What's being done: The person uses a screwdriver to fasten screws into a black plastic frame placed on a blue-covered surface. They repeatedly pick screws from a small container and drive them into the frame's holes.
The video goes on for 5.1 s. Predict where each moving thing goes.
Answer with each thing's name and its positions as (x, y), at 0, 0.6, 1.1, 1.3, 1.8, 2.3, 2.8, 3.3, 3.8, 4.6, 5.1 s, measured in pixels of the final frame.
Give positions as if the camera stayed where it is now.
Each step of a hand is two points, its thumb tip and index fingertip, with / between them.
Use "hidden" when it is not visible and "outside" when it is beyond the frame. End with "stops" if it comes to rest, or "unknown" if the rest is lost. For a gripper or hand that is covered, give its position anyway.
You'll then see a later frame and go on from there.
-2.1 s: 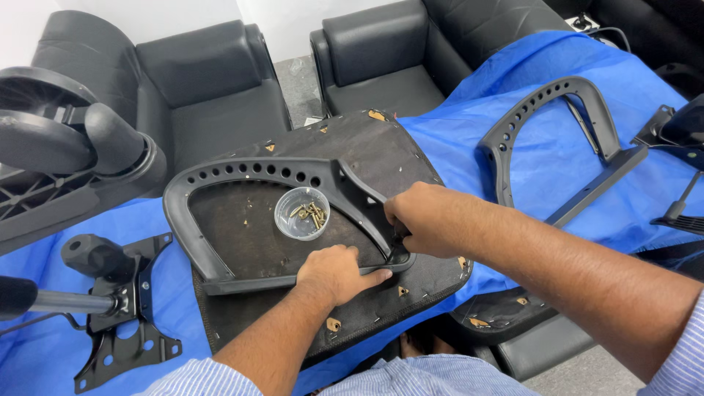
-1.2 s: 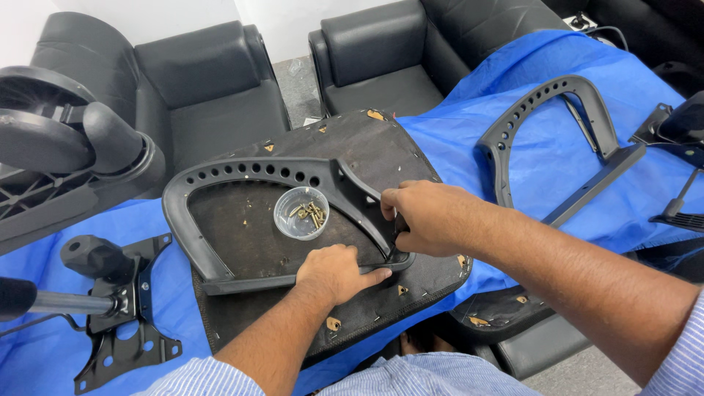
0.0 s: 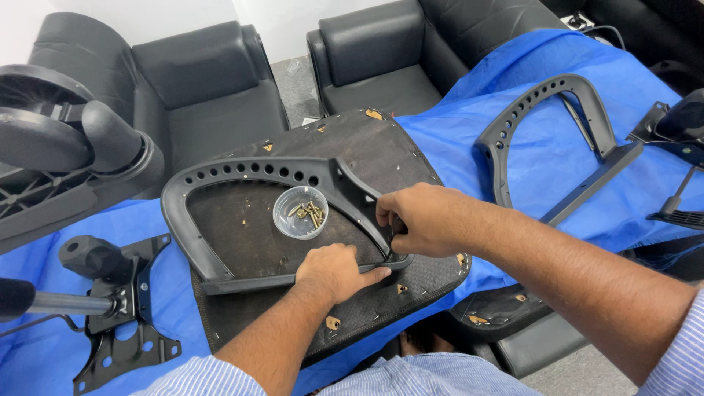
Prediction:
black-handled screwdriver: (397, 225) (397, 225) (414, 213) (430, 207) (441, 204) (431, 212) (424, 221) (422, 220) (419, 223) (398, 226) (414, 226)
left hand: (389, 273)/(346, 267) (389, 273)/(345, 266) (389, 268)/(347, 261) (390, 265)/(352, 259) (385, 266)/(363, 268) (385, 264)/(380, 261) (385, 265)/(377, 264) (388, 267)/(361, 264) (397, 272)/(358, 255) (396, 277)/(359, 259) (395, 279)/(358, 262)
right hand: (401, 245)/(392, 225) (400, 247)/(391, 227) (416, 227)/(406, 200) (435, 216)/(433, 193) (450, 208)/(444, 189) (438, 217)/(433, 198) (434, 235)/(418, 213) (419, 226)/(425, 204) (433, 233)/(417, 207) (400, 237)/(401, 221) (433, 232)/(423, 215)

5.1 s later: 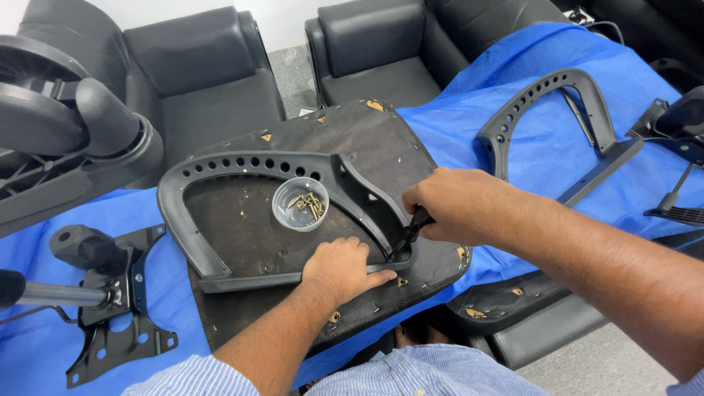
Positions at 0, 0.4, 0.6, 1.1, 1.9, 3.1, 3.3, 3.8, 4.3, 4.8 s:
black-handled screwdriver: (415, 225) (407, 230) (407, 227) (401, 228) (415, 219) (423, 213) (419, 220) (412, 217) (424, 221) (426, 229)
left hand: (394, 278)/(356, 260) (392, 279)/(357, 259) (393, 278)/(357, 259) (391, 278)/(353, 260) (391, 278)/(354, 259) (398, 280)/(353, 267) (398, 278)/(353, 269) (395, 278)/(351, 269) (397, 276)/(352, 263) (389, 276)/(344, 274)
right hand: (433, 232)/(423, 215) (422, 241)/(401, 227) (415, 238)/(400, 226) (416, 239)/(394, 225) (415, 227)/(422, 211) (411, 228)/(408, 219) (433, 199)/(410, 214) (413, 190)/(405, 197) (430, 232)/(411, 217) (441, 240)/(421, 222)

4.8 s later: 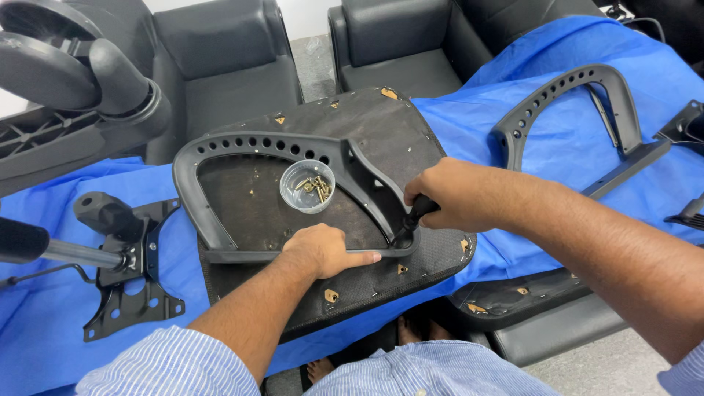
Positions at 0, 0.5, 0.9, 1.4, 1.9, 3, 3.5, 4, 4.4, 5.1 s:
black-handled screwdriver: (417, 211) (420, 212) (417, 219) (418, 212) (422, 209) (425, 181) (414, 148) (430, 141) (420, 154) (406, 182)
left hand: (379, 258)/(338, 256) (380, 260)/(336, 260) (372, 270)/(333, 258) (371, 264)/(334, 256) (350, 260)/(306, 268) (377, 228)/(345, 242) (272, 193)/(271, 207) (249, 215)/(251, 227) (206, 206)/(212, 214) (305, 192)/(297, 184)
right hand: (430, 222)/(413, 205) (419, 217)/(437, 202) (422, 235)/(420, 218) (418, 225)/(419, 211) (420, 222)/(425, 204) (427, 188)/(434, 171) (422, 149)/(423, 131) (457, 120)/(448, 137) (444, 133)/(435, 128) (422, 170)/(417, 159)

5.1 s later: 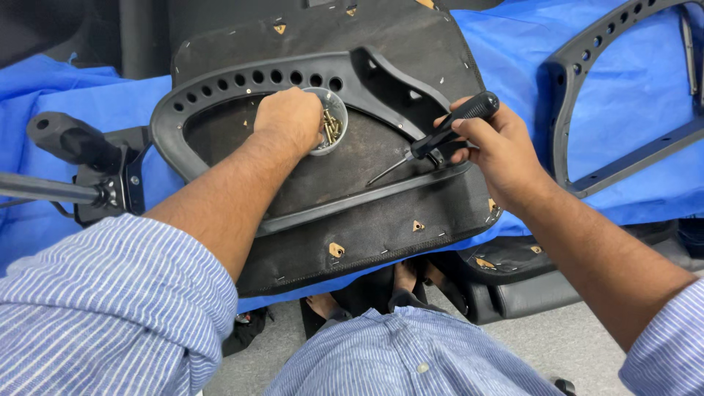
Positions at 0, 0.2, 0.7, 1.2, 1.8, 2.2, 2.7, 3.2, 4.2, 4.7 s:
black-handled screwdriver: (438, 136) (440, 135) (435, 133) (441, 128) (430, 88) (333, 137) (341, 151) (335, 168) (292, 182) (289, 183)
black plastic armrest frame with holes: (307, 77) (307, 77) (307, 77) (307, 77) (307, 77) (307, 77) (307, 77) (307, 77) (319, 75) (329, 73)
small brass screw: hidden hidden hidden hidden hidden (307, 149) (319, 161) (309, 185) hidden hidden
left hand: (315, 139)/(306, 129) (315, 133)/(321, 129) (303, 140)/(305, 131) (307, 155)/(309, 145) (325, 126)/(328, 132) (306, 153)/(306, 166) (313, 162)/(308, 184) (303, 180)/(303, 196) (240, 197)/(215, 204) (249, 195)/(240, 200)
right hand: (460, 124)/(454, 110) (462, 124)/(456, 110) (454, 122)/(448, 108) (461, 116)/(456, 103) (392, 96)/(402, 90) (312, 158)/(314, 148) (323, 178)/(329, 164) (318, 197)/(319, 181) (289, 209)/(296, 202) (291, 207)/(293, 203)

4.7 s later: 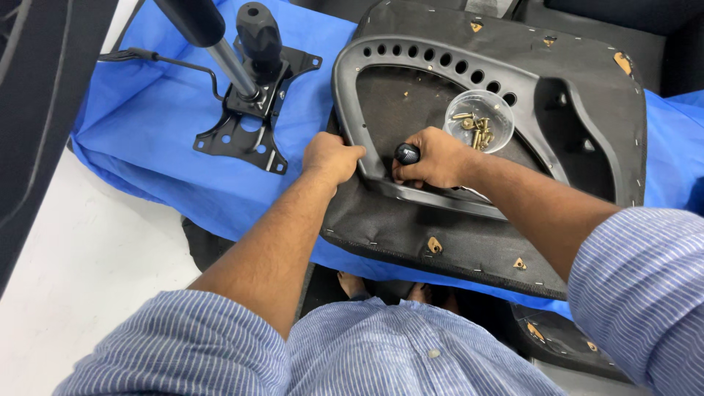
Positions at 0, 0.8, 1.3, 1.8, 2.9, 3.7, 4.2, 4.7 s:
black-handled screwdriver: (409, 156) (405, 160) (413, 160) (493, 200) (546, 113) (518, 170) (523, 175) (514, 181)
black plastic armrest frame with holes: (486, 80) (490, 83) (485, 83) (481, 99) (443, 86) stops
left hand: (364, 150)/(350, 151) (365, 153)/(352, 155) (358, 149)/(331, 139) (362, 169)/(379, 170) (413, 245)/(408, 207) (422, 238)/(434, 210) (422, 238)/(430, 211) (421, 241)/(420, 207)
right hand: (400, 178)/(402, 176) (392, 187)/(401, 181) (393, 186)/(421, 183) (450, 231)/(441, 211) (569, 74)/(569, 69) (533, 150)/(543, 137) (538, 161)/(549, 148) (513, 178)/(516, 149)

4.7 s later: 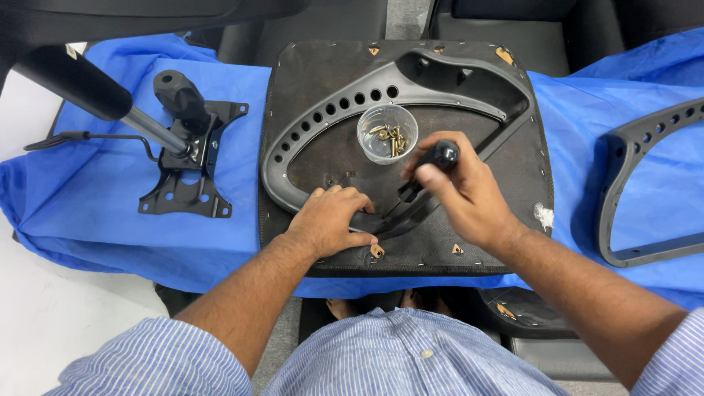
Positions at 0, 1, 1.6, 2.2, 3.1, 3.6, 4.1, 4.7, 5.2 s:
black-handled screwdriver: (424, 174) (416, 183) (410, 179) (407, 192) (410, 185) (410, 185) (406, 191) (410, 189) (410, 188)
black plastic armrest frame with holes: (367, 96) (371, 99) (371, 104) (361, 109) stops
left hand: (374, 246)/(368, 213) (372, 248)/(355, 208) (377, 252)/(356, 213) (377, 259)/(369, 221) (389, 256)/(378, 223) (393, 261)/(379, 226) (391, 258)/(373, 221) (386, 260)/(372, 224) (380, 261)/(355, 229)
right hand: (421, 172)/(419, 144) (429, 162)/(420, 156) (431, 146)/(394, 147) (426, 161)/(401, 165) (413, 163)/(401, 153) (410, 157)/(394, 161) (406, 172)/(401, 176) (421, 156)/(398, 171) (418, 155)/(395, 165)

